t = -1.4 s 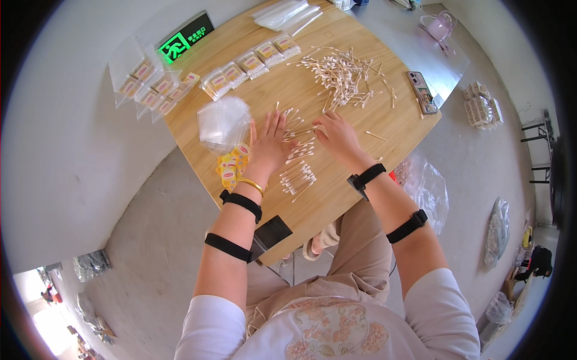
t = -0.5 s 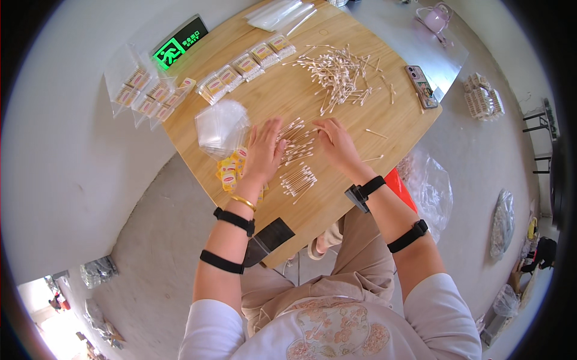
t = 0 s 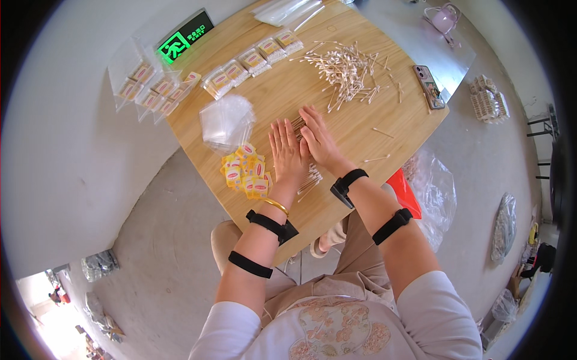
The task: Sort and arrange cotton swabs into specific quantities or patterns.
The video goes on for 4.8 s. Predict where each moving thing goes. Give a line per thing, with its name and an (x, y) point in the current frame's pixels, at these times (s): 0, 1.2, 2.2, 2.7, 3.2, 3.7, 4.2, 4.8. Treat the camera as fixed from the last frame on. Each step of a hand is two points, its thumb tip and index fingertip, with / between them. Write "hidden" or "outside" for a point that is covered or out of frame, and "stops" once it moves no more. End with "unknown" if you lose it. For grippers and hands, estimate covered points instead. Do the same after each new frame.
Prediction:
bunch of cotton swabs: (299, 144) (300, 150) stops
single cotton swab: hidden hidden hidden hidden hidden (318, 136) (344, 153) (355, 147)
left hand: (306, 139)/(284, 119) (282, 156)/(279, 157) (281, 166)/(279, 164) (288, 165)/(287, 162) (293, 173)/(296, 160) (295, 173)/(296, 157) (285, 182)/(280, 161) (318, 180)/(304, 152)
right hand: (303, 130)/(302, 112) (313, 154)/(312, 145) (308, 151)/(307, 148) (315, 148)/(313, 145) (305, 149)/(307, 147) (321, 143)/(323, 141) (345, 154)/(345, 152) (323, 150)/(318, 147)

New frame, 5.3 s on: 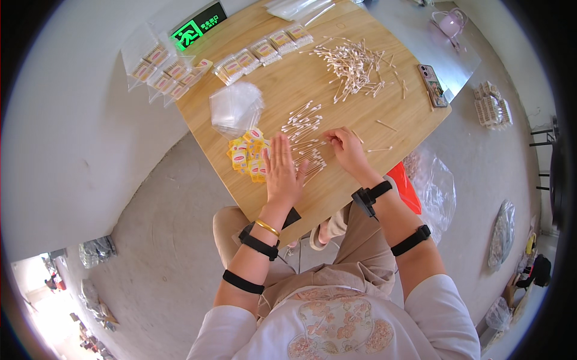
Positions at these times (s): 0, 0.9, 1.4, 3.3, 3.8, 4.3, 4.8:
left hand: (310, 163)/(287, 136) (275, 150)/(274, 150) (287, 139)/(286, 138) (323, 149)/(305, 121) (320, 140)/(301, 112) unknown
right hand: (333, 141)/(325, 137) (326, 127)/(319, 120) (316, 131)/(314, 128) (331, 124)/(329, 122) (331, 128)/(334, 107) stops

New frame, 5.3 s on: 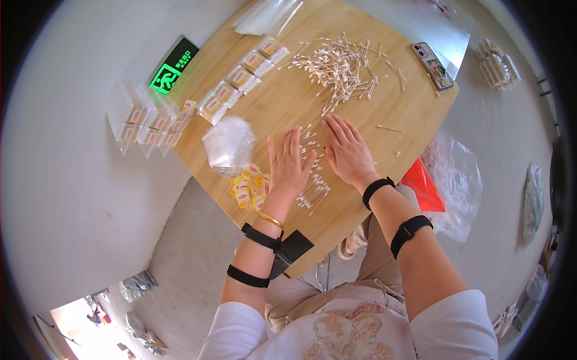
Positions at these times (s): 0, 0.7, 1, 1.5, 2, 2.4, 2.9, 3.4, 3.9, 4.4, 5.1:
left hand: (315, 153)/(293, 127) (327, 156)/(292, 129) (323, 152)/(292, 126) (314, 150)/(286, 124) (281, 155)/(264, 139) (292, 152)/(270, 137) (297, 149)/(276, 127) (296, 149)/(273, 129) (324, 163)/(296, 134) (325, 158)/(294, 130) unknown

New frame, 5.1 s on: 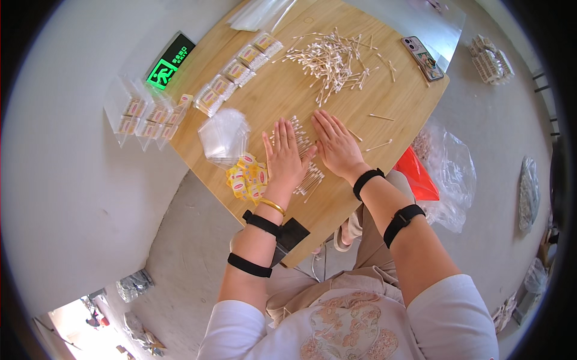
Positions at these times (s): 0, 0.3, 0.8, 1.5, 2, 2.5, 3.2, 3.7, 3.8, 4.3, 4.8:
few cotton swabs: hidden hidden hidden hidden hidden hidden (325, 95) (280, 117) (276, 117) (283, 113) (281, 115)

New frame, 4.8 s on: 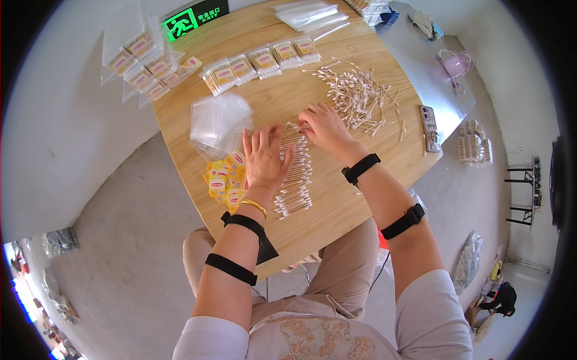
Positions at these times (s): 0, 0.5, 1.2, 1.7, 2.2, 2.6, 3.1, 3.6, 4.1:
single cotton swab: hidden hidden hidden hidden (335, 108) (313, 108) (288, 115) stops
left hand: (291, 146)/(279, 123) (291, 145)/(275, 122) (290, 146)/(273, 123) (297, 152)/(290, 126) (298, 152)/(287, 125) (298, 153)/(291, 129) (296, 149)/(283, 128) (299, 150)/(283, 127) (299, 151)/(284, 124)
right hand: (304, 130)/(305, 126) (287, 132)/(286, 131) (299, 123)/(298, 122) (306, 116)/(306, 115) (339, 114)/(336, 111) (319, 105)/(316, 106) (330, 111)/(327, 106) (302, 114)/(299, 110) (317, 122)/(309, 107)

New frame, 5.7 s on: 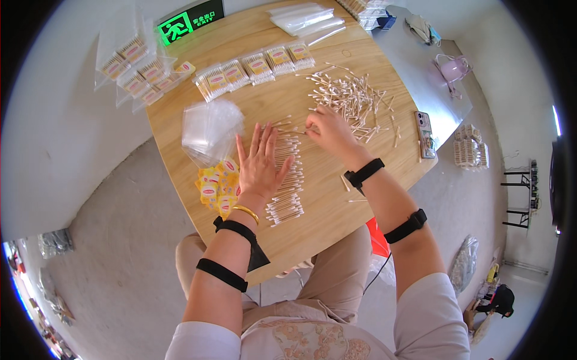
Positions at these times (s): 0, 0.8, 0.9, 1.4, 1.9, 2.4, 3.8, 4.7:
right hand: (312, 129)/(313, 127) (297, 133)/(299, 128) (297, 132)/(299, 127) (306, 124)/(308, 122) (308, 117)/(308, 119) (301, 115)/(297, 113) (296, 133)/(299, 128) (307, 176)/(311, 150)

